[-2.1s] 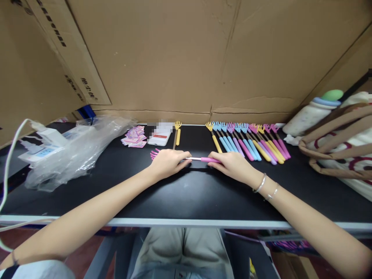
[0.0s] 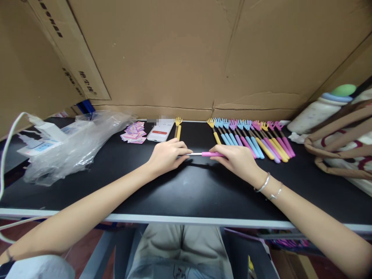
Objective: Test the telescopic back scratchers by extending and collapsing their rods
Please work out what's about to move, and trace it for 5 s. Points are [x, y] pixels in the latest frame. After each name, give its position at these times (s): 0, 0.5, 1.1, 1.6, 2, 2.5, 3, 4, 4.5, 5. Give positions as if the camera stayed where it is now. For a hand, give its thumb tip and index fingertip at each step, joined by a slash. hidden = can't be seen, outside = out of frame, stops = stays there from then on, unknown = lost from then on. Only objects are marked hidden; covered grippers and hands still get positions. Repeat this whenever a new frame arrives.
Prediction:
left hand: [189, 155]/[191, 153] [190, 156]/[189, 154] [190, 157]/[190, 154] [190, 156]/[190, 154] [189, 153]/[191, 151] [189, 153]/[192, 150] [189, 153]/[192, 150] [192, 154]/[183, 154] [194, 155]/[184, 154] [195, 154]/[186, 152]
right hand: [211, 157]/[213, 155] [211, 160]/[214, 157] [211, 159]/[213, 157] [210, 159]/[212, 156] [211, 157]/[210, 155] [211, 157]/[212, 153] [211, 155]/[210, 154] [209, 155]/[210, 163] [204, 157]/[209, 154] [205, 155]/[207, 152]

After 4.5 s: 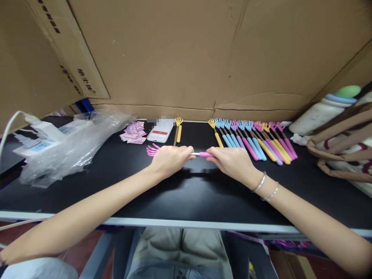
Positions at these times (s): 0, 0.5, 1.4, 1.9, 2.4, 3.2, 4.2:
pink telescopic back scratcher: [190, 153] [189, 152] [190, 150] [189, 152] [190, 153] [197, 148] [198, 147]
left hand: [195, 156]/[184, 156] [197, 155]/[187, 153] [199, 152]/[188, 151] [199, 155]/[186, 153] [200, 155]/[188, 154] [185, 148]/[180, 148] [186, 148]/[183, 144]
right hand: [206, 158]/[210, 156] [207, 157]/[208, 154] [208, 154]/[209, 153] [209, 157]/[208, 155] [209, 157]/[207, 161] [220, 151]/[219, 148] [220, 152]/[220, 150]

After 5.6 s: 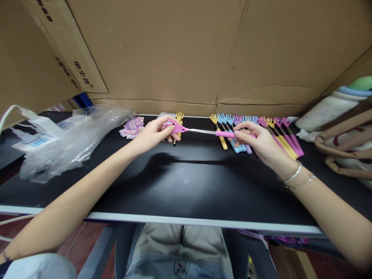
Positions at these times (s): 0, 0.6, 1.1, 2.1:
pink telescopic back scratcher: [203, 132] [204, 148] [206, 149] [205, 134]
left hand: [177, 126]/[180, 128] [185, 143]/[183, 144] [192, 151]/[186, 149] [148, 137]/[139, 141]
right hand: [235, 132]/[235, 131] [218, 149]/[217, 150] [217, 151]/[221, 150] [255, 135]/[258, 133]

